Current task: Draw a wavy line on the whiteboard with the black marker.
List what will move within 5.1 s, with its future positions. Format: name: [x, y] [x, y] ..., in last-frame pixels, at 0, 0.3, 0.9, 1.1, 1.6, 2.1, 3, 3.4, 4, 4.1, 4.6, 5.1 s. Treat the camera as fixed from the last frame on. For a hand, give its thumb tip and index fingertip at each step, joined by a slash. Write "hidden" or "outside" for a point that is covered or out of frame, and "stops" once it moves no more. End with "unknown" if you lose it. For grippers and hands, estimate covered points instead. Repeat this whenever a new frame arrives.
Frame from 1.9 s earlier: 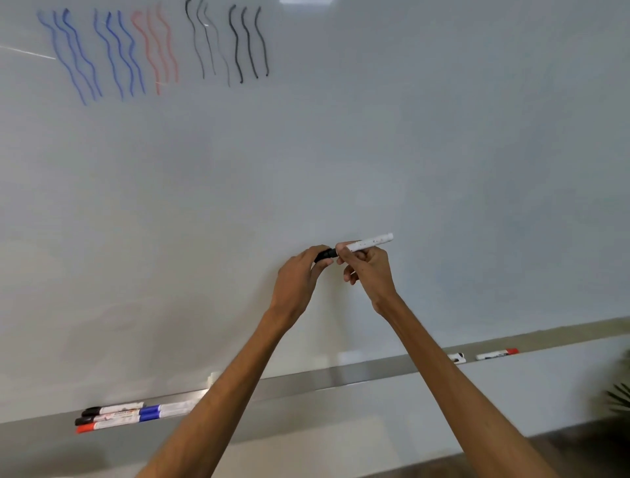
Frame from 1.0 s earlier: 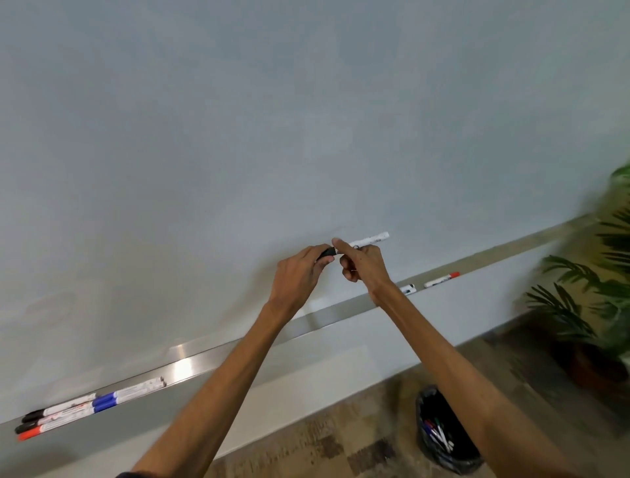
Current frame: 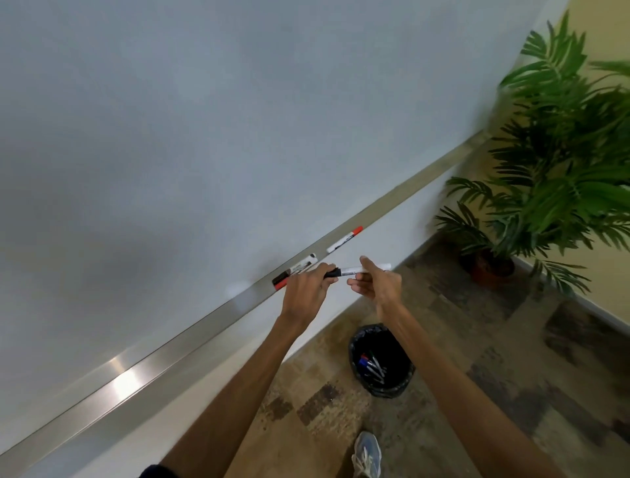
black whiteboard marker: [356, 270] [384, 275] [402, 291] [404, 296] hidden hidden hidden hidden hidden hidden hidden hidden
black whiteboard marker: [295, 268] [295, 268] [295, 268] [295, 268] [295, 268] [295, 268] [290, 264] [290, 262] [294, 250] [295, 249] [286, 260] [223, 257]
left hand: [332, 277]/[330, 268] [368, 277]/[365, 266] [386, 284]/[389, 285] [385, 292]/[390, 292] [388, 286]/[389, 278] [346, 267]/[347, 269] [285, 301]/[286, 282] [283, 295]/[282, 271] [275, 260]/[277, 252] [279, 259]/[281, 251] [255, 271]/[264, 258] [174, 271]/[179, 255]
right hand: [359, 260]/[358, 274] [387, 265]/[385, 276] [412, 294]/[408, 292] [415, 300]/[410, 298] [417, 302]/[409, 298] [370, 276]/[363, 274] [300, 263]/[291, 260] [298, 263]/[291, 256] [294, 252]/[289, 247] [290, 252]/[289, 248] [274, 261]/[281, 257] [203, 263]/[224, 254]

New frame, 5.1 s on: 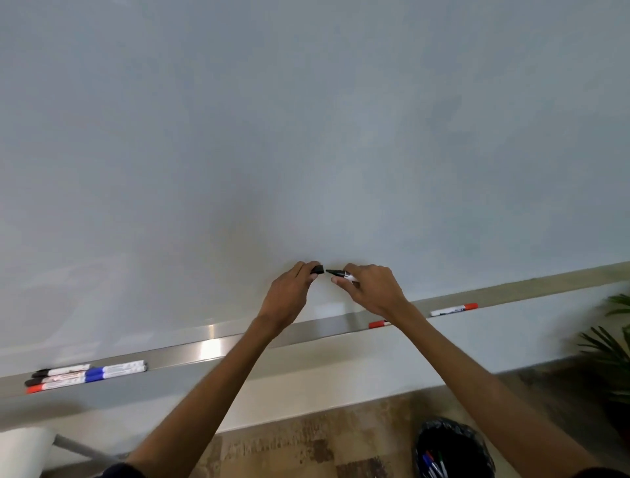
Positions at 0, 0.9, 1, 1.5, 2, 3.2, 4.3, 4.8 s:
black whiteboard marker: [349, 277] [156, 141] [139, 109] [136, 65] [159, 83] [182, 92] [200, 158] [189, 68]
black marker cap: [317, 269] [96, 110] [89, 90] [103, 90] [104, 91] [109, 94] stops
left hand: [311, 273]/[317, 263] [95, 109]/[64, 71] [83, 86]/[51, 50] [103, 86]/[58, 43] [105, 89]/[60, 44] [111, 94]/[63, 47] [112, 98]/[63, 50] [108, 101]/[66, 53]
right hand: [333, 276]/[347, 276] [170, 136]/[132, 126] [158, 114]/[117, 90] [89, 21]/[105, 58] [129, 57]/[140, 58] [145, 57]/[162, 63] [175, 134]/[178, 138] [158, 35]/[165, 37]

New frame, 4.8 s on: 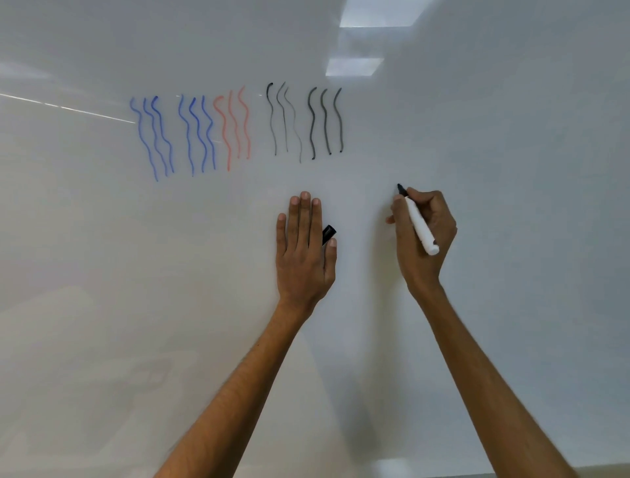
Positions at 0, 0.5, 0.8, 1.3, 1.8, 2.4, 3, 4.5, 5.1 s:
black whiteboard marker: [418, 221] [400, 274] [399, 278] [437, 313] [444, 369] [429, 383] [419, 405] outside outside
black marker cap: [328, 234] [327, 230] [326, 231] [355, 322] [372, 370] hidden hidden hidden hidden
left hand: [325, 235]/[309, 200] [323, 233]/[313, 206] [320, 238]/[314, 212] [358, 327]/[357, 316] [377, 375]/[372, 368] [386, 390]/[393, 384] [386, 405]/[397, 399] outside outside
right hand: [402, 198]/[405, 199] [381, 255]/[383, 253] [372, 264]/[376, 254] [405, 305]/[396, 306] [411, 360]/[406, 357] [409, 367]/[399, 371] [419, 382]/[396, 395] outside outside

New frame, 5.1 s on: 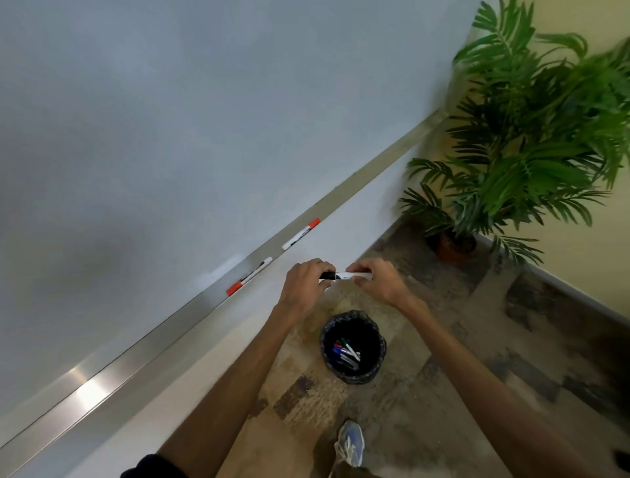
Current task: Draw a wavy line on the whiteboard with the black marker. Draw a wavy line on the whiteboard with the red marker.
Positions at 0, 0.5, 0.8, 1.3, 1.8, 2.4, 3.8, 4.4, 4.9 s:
black whiteboard marker: [345, 276] [370, 304] hidden hidden hidden hidden hidden hidden hidden
red whiteboard marker: [249, 276] [249, 276] [249, 276] [249, 276] [243, 279] [240, 281] [125, 283] outside hidden
red marker cap: hidden hidden hidden hidden hidden hidden [65, 308] outside hidden
left hand: [332, 280]/[335, 270] [352, 290]/[357, 280] [342, 272]/[345, 268] [265, 251]/[269, 246] [232, 282]/[226, 282] [224, 289]/[226, 287] [67, 316]/[76, 309] outside unknown
right hand: [355, 279]/[348, 273] [380, 286]/[383, 273] [371, 271]/[371, 266] [292, 245]/[292, 243] [240, 280]/[236, 277] [237, 283]/[234, 281] [109, 284]/[121, 277] outside unknown

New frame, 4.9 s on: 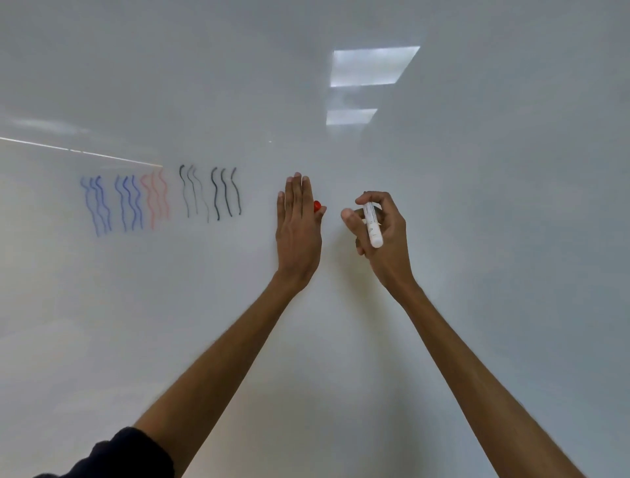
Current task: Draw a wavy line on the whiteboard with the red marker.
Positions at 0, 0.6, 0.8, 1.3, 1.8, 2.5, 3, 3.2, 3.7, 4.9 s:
red whiteboard marker: [373, 224] [330, 187] [325, 197] [333, 242] [348, 195] [353, 242] [366, 187] [364, 205] [367, 250] [394, 363]
red marker cap: [317, 206] [301, 204] [302, 205] [302, 206] [301, 207] [302, 208] [302, 209] [302, 210] [301, 210] hidden
left hand: [319, 206]/[299, 181] [302, 202]/[286, 176] [301, 204]/[285, 177] [301, 207]/[286, 177] [299, 207]/[285, 178] [300, 208]/[285, 180] [300, 208]/[285, 181] [301, 209]/[286, 183] [300, 212]/[288, 187] [364, 378]/[372, 370]
right hand: [346, 210]/[356, 206] [320, 173]/[324, 173] [317, 183]/[320, 183] [324, 227]/[330, 230] [335, 176]/[343, 180] [338, 229]/[341, 235] [353, 170]/[356, 177] [350, 190]/[353, 195] [353, 235]/[354, 239] [380, 360]/[374, 367]

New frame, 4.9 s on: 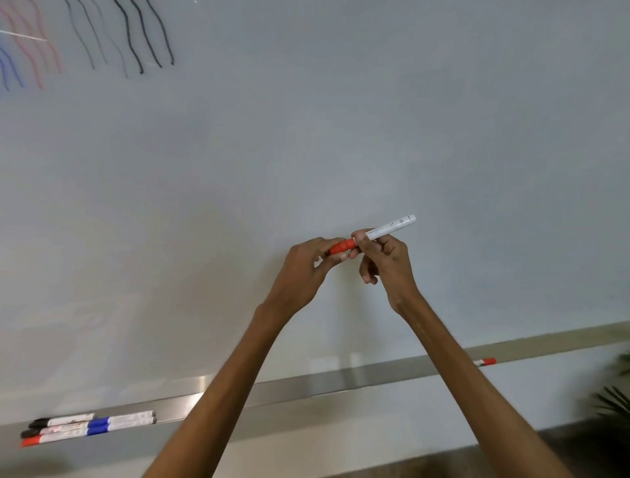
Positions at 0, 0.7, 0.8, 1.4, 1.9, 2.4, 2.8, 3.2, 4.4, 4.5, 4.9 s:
red whiteboard marker: [375, 234] [404, 275] [408, 284] [450, 368] [480, 460] outside outside stops
red whiteboard marker: [482, 363] [482, 363] [482, 363] [482, 363] [482, 363] [482, 363] [482, 363] [482, 363] [480, 349] [478, 346] [467, 357]
left hand: [345, 251]/[351, 244] [381, 287]/[385, 289] [388, 296]/[394, 296] [460, 375]/[464, 366] [507, 435]/[517, 438] [510, 458]/[522, 460] [502, 435]/[515, 434] [486, 376]/[490, 375] [475, 356]/[483, 358] [474, 357]/[484, 361] [446, 351]/[450, 343]
right hand: [360, 233]/[353, 241] [395, 275]/[389, 288] [401, 285]/[395, 296] [491, 367]/[485, 371] [543, 469]/[534, 458] outside [545, 470]/[540, 460] [511, 402]/[506, 393] [480, 342]/[472, 347] [477, 341]/[471, 344] [454, 352]/[452, 353]

